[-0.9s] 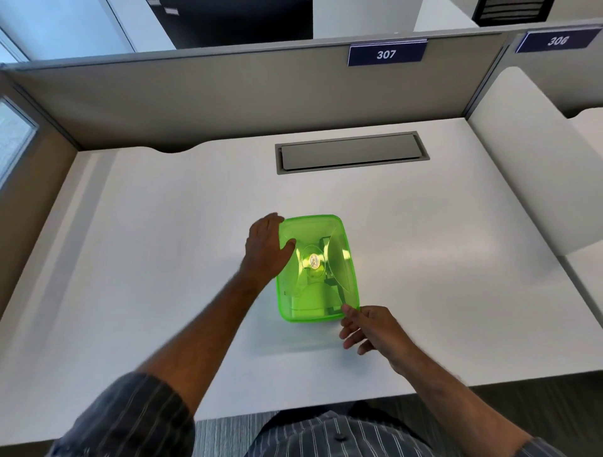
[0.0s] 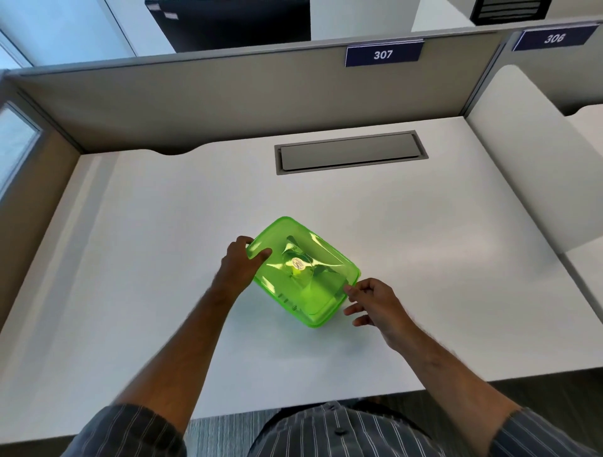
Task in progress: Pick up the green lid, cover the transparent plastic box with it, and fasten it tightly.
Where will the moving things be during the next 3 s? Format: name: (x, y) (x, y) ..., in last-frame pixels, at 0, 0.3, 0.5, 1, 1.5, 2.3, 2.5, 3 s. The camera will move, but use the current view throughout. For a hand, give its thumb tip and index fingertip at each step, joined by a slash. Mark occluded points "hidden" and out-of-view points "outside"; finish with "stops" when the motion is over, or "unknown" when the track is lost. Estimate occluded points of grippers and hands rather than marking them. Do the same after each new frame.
transparent plastic box with green lid: (302, 271) (301, 280) (310, 287) (311, 290) (311, 276) (307, 200) (308, 190) (309, 173)
left hand: (269, 253)/(253, 247) (268, 277)/(249, 277) (278, 296)/(256, 297) (265, 291)/(255, 294) (261, 276)/(254, 278) (266, 198)/(258, 201) (268, 188)/(261, 192) (271, 170)/(264, 174)
right hand: (345, 287)/(353, 292) (351, 275)/(354, 271) (355, 268)/(353, 260) (356, 270)/(361, 278) (357, 258)/(360, 264) (347, 187)/(350, 194) (346, 177)/(349, 184) (346, 162)/(346, 165)

